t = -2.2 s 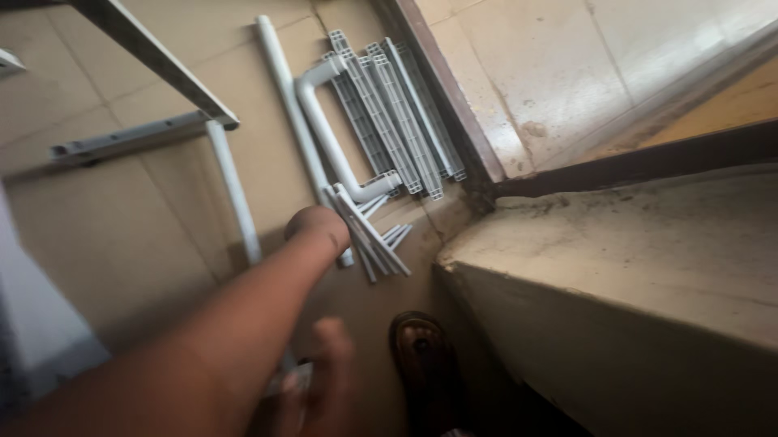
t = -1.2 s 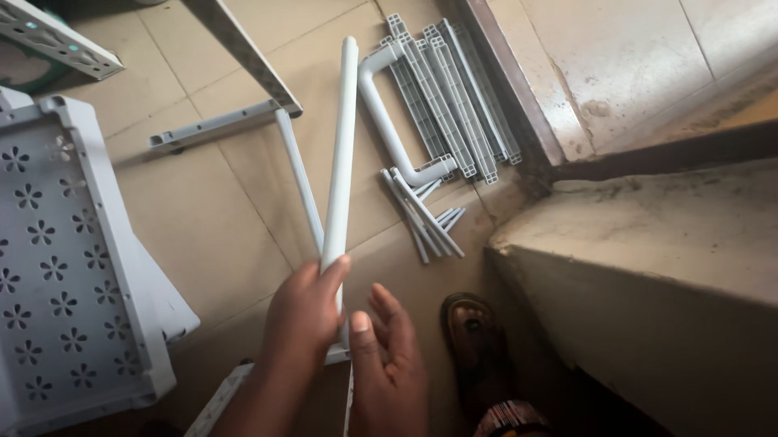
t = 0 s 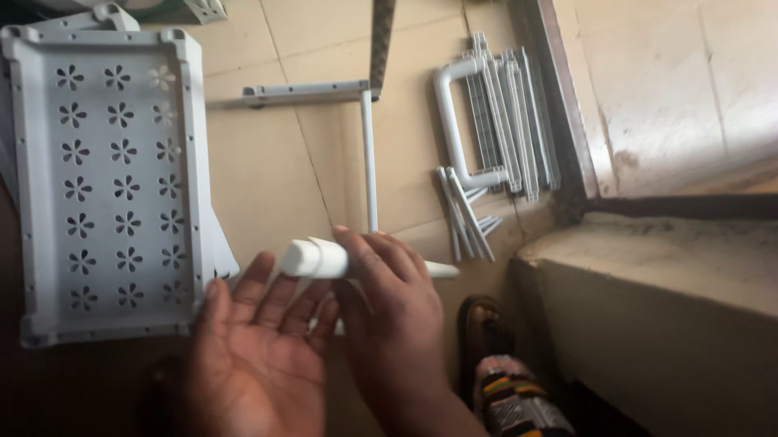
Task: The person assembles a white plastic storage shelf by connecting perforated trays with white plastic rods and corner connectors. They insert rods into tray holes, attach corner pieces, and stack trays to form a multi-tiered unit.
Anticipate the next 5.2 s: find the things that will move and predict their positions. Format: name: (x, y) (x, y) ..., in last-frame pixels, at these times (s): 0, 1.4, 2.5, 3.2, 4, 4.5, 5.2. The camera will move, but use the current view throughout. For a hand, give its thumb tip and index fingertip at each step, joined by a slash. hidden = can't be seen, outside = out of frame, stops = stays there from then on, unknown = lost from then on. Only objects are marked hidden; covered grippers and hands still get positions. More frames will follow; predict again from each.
white plastic lattice post: (365, 263) (276, 136) (246, 133) (248, 141) (248, 124) (244, 120) (364, 60)
left hand: (215, 296)/(271, 272) (110, 363)/(157, 306) (125, 365)/(166, 308) (149, 365)/(206, 307) (90, 379)/(105, 319) (127, 367)/(178, 301) (129, 361)/(171, 296)
right hand: (346, 292)/(346, 240) (264, 146)/(270, 133) (241, 132)/(238, 111) (251, 145)/(252, 140) (238, 128)/(250, 124) (250, 122)/(237, 108) (223, 122)/(255, 120)

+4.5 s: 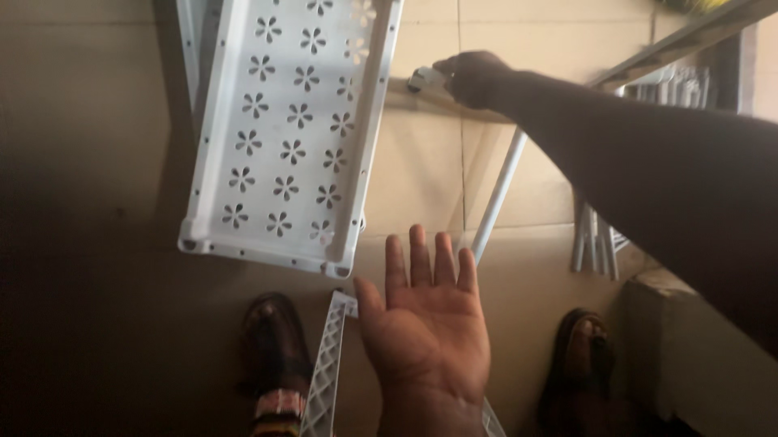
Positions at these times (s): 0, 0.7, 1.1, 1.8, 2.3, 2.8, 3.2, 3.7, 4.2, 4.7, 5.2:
white plastic lattice post: (438, 79) (638, 43) outside outside outside outside (501, 27) (529, 7) (570, 1) outside (550, 33)
left hand: (354, 285)/(393, 236) (352, 280)/(390, 228) (342, 287)/(387, 229) (349, 294)/(389, 251) (351, 303)/(389, 263) (315, 282)/(364, 217) (312, 244)/(365, 195) (292, 249)/(372, 171) (333, 224)/(389, 179) (302, 258)/(368, 186) (252, 291)/(308, 230)
right hand: (446, 82)/(433, 66) (433, 74)/(466, 81) (439, 72)/(454, 78) (443, 76)/(449, 77) (445, 80)/(447, 74) (461, 174)/(427, 120) (452, 257)/(404, 188) (445, 141)/(432, 96) (438, 108)/(446, 103) (519, 93)/(502, 82) (595, 224)/(576, 213)

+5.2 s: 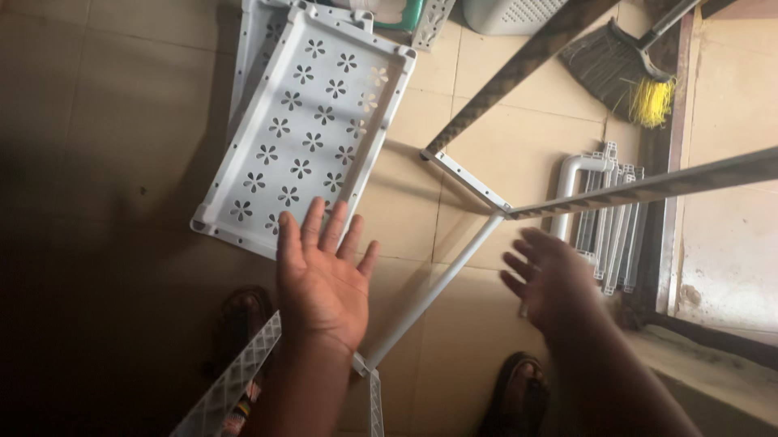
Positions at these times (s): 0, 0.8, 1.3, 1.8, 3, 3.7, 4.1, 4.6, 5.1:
partly assembled white shelf frame: (434, 289) (434, 289) (434, 289) (434, 289) (434, 289) (434, 289) (434, 289) (434, 289) (509, 241)
white tray with flower-shaped holes: (311, 141) (311, 141) (311, 141) (308, 143) hidden hidden outside outside (570, 97)
left hand: (283, 217)/(321, 200) (263, 225)/(310, 204) (240, 217)/(280, 198) (227, 221)/(268, 205) unknown
right hand: (535, 239)/(525, 234) (434, 262)/(449, 245) (352, 212)/(376, 208) (357, 183)/(375, 195) (293, 97)/(326, 146) unknown

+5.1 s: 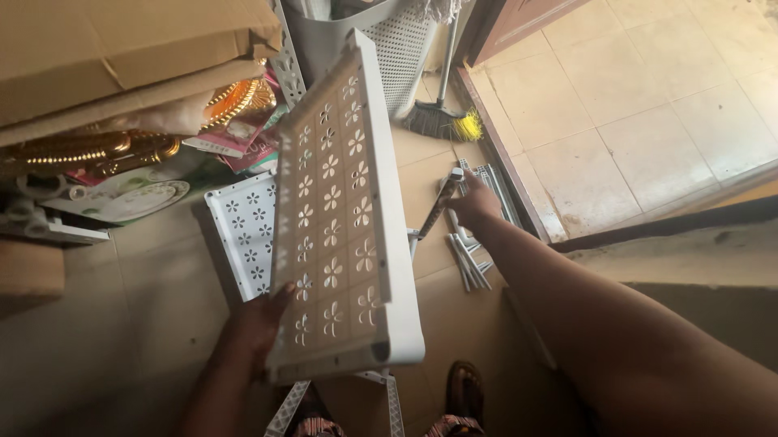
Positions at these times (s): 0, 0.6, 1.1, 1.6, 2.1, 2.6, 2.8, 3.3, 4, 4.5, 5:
white plastic lattice post: hidden hidden hidden hidden hidden hidden hidden hidden (399, 155) (411, 150) (456, 110)
partly assembled white shelf frame: (413, 249) (416, 269) (436, 215) hidden hidden hidden hidden hidden (372, 184) (414, 222) (373, 229)
white tray with flower-shaped holes: (334, 218) (329, 192) (376, 194) (447, 187) (459, 201) (459, 209) (478, 197) (491, 193) (492, 194) (503, 203) (531, 193)
left hand: (291, 286)/(280, 299) (268, 258)/(248, 285) (310, 270)/(295, 287) (351, 265)/(336, 271) (345, 257)/(338, 272) (378, 86)/(390, 104) (383, 104)/(381, 108) (394, 125)/(392, 116) (418, 110)/(425, 114) (447, 121)/(441, 113) (450, 123)/(446, 108)
right hand: (440, 199)/(462, 163) (472, 146)/(475, 147) (474, 166)/(490, 158) (496, 121)/(501, 121) (486, 122)/(494, 120) (500, 132)/(502, 132) (508, 134)/(508, 133) (512, 139)/(506, 135) (513, 140)/(506, 137) (518, 139)/(501, 150) (503, 149)/(490, 159)

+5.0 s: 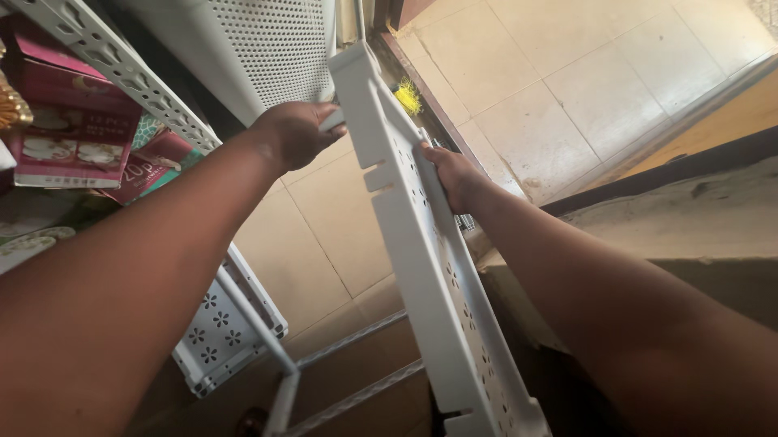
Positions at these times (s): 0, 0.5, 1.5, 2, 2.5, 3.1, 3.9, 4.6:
white plastic lattice post: (322, 125) (304, 159) (239, 228) (239, 228) (239, 228) (239, 228) (209, 234) (238, 193)
partly assembled white shelf frame: (253, 316) (205, 330) (219, 295) (219, 295) (219, 295) (219, 295) (226, 335) (236, 295)
white tray with flower-shaped holes: (432, 255) (414, 274) (391, 294) (395, 266) (373, 221) (360, 223) (361, 241) (338, 223)
left hand: (339, 130)/(333, 109) (321, 168)/(317, 151) (321, 195)/(326, 203) (349, 181)/(336, 190) (350, 162)/(327, 166) (410, 346)/(401, 349) (354, 325)/(351, 327) (361, 321)/(364, 299)
right hand: (421, 144)/(410, 157) (409, 166)/(403, 178) (381, 206)/(376, 217) (374, 185)/(377, 195) (404, 305)/(419, 284) (387, 279)/(406, 272) (382, 298)/(397, 271) (365, 295)/(380, 256)

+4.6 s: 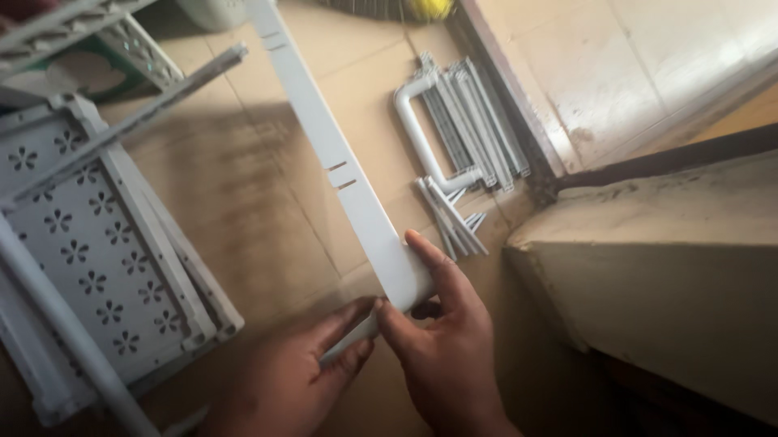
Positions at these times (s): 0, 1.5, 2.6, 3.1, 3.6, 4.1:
white plastic lattice post: (61, 29) outside hidden hidden hidden hidden
partly assembled white shelf frame: (67, 322) (109, 298) (180, 355) (197, 330) (170, 329) (183, 329)
white tray with flower-shaped holes: (334, 164) (341, 175) (362, 182) (366, 174) (342, 168) (345, 167)
left hand: (363, 346)/(365, 302) (391, 321)/(400, 279) (402, 312)/(394, 285) (406, 315)/(409, 278) (399, 305)/(390, 298) (396, 315)/(405, 303)
right hand: (379, 306)/(408, 233) (467, 246)/(432, 238) (473, 258)/(437, 239) (477, 245)/(433, 234) (415, 265)/(410, 229) (409, 278)/(406, 239)

